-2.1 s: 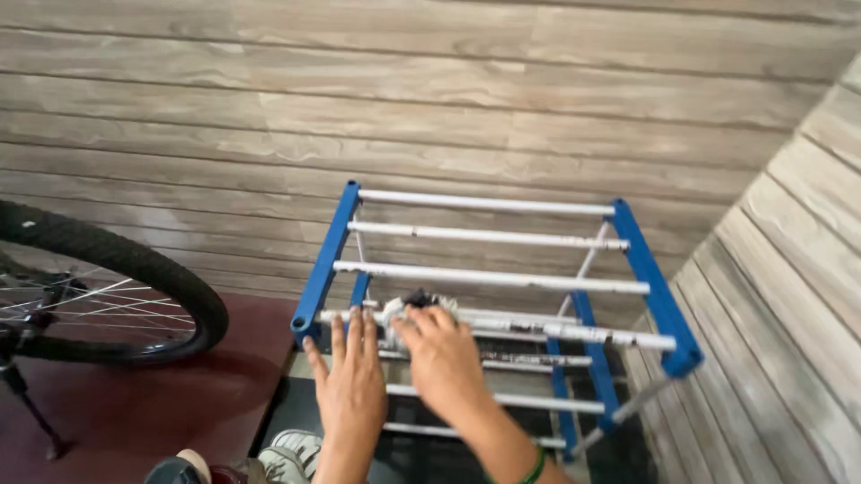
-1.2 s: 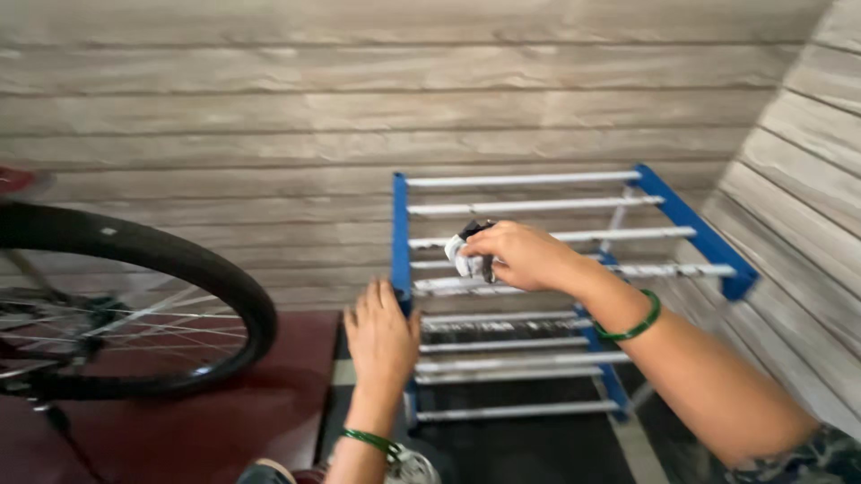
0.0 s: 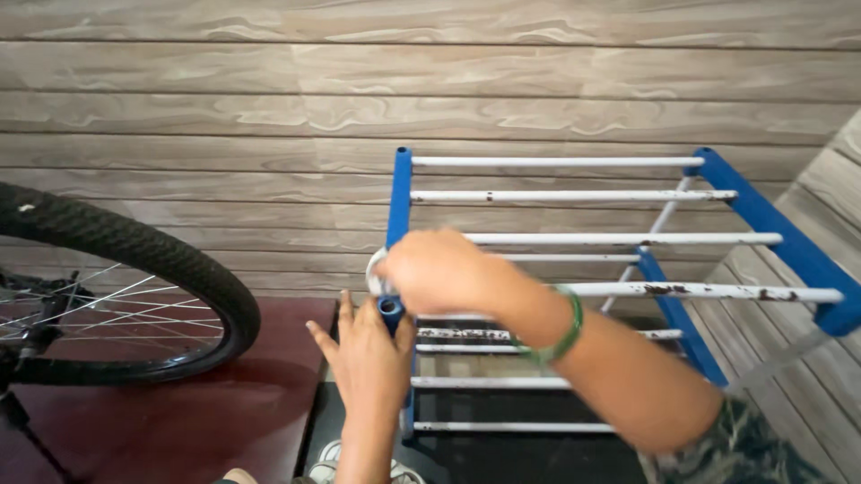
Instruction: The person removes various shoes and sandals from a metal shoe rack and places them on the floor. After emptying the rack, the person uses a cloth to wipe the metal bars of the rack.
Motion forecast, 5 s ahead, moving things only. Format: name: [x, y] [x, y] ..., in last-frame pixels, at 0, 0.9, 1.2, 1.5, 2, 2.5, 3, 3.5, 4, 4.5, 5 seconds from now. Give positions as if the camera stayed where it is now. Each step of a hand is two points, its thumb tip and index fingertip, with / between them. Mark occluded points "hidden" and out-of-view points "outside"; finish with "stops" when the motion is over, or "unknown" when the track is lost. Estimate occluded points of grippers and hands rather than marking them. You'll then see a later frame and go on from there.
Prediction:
white and black cloth: [381, 273] [502, 283] [714, 271] outside [811, 322] [744, 164] [563, 181] [687, 180] [558, 176] [641, 218] [545, 220]
left hand: [409, 318]/[375, 293] [411, 314]/[353, 271] [649, 331]/[661, 275] [780, 340]/[790, 287] [782, 333]/[801, 281] [632, 201]/[616, 152] [539, 196]/[524, 164] [541, 199]/[522, 169] [537, 195]/[506, 161] [523, 234]/[498, 199] [500, 247]/[474, 211]
right hand: [407, 295]/[392, 287] [501, 330]/[487, 290] [720, 323]/[711, 276] outside [845, 370]/[803, 332] [758, 175]/[724, 147] [574, 195]/[549, 167] [689, 189]/[666, 161] [577, 188]/[547, 165] [660, 226]/[633, 215] [575, 236]/[541, 230]

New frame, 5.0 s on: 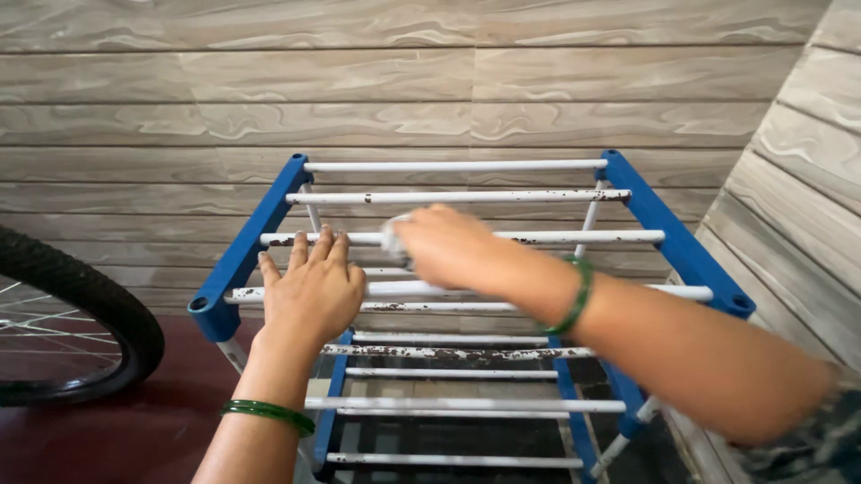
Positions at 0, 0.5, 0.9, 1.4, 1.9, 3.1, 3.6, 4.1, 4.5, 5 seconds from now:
white and black cloth: [398, 239] [638, 276] [434, 268] [587, 270] [768, 263] [746, 315] [431, 351] [486, 365] [520, 357] [545, 357]
left hand: [349, 268]/[336, 232] [381, 276]/[366, 233] [387, 295]/[378, 236] [367, 301]/[370, 231] [633, 323]/[644, 254] [677, 342]/[683, 271] [415, 408]/[402, 351] [432, 404]/[427, 355] [438, 377]/[430, 359] [442, 379]/[434, 360]
right hand: [429, 256]/[397, 250] [657, 298]/[627, 246] [440, 308]/[428, 272] [610, 308]/[591, 257] [831, 305]/[760, 274] [816, 341]/[732, 315] [466, 371]/[424, 342] [496, 390]/[480, 357] [524, 395]/[512, 356] [553, 386]/[541, 349]

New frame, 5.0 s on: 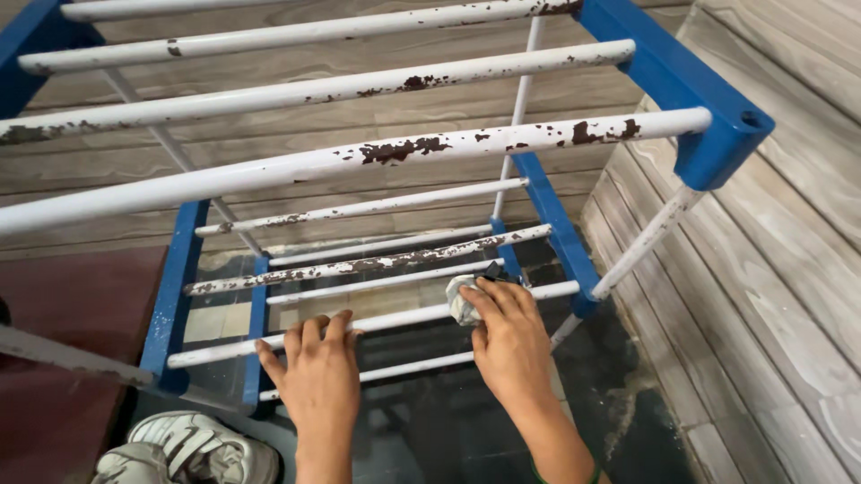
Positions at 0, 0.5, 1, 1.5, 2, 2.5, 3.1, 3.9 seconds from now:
white and black cloth: [474, 294] [480, 308] [397, 341] [129, 397] [193, 350] [127, 404] [119, 395] [329, 309]
left hand: [353, 336]/[343, 314] [370, 343]/[353, 328] [258, 386]/[253, 359] outside/[12, 443] [134, 433]/[73, 416] [167, 437]/[116, 410] [168, 440]/[107, 421] [313, 402]/[301, 351]
right hand: [485, 326]/[468, 286] [495, 326]/[475, 292] [419, 370]/[393, 337] [148, 400]/[116, 356] [228, 365]/[180, 354] [169, 419]/[125, 425] [161, 400]/[114, 409] [354, 362]/[313, 322]

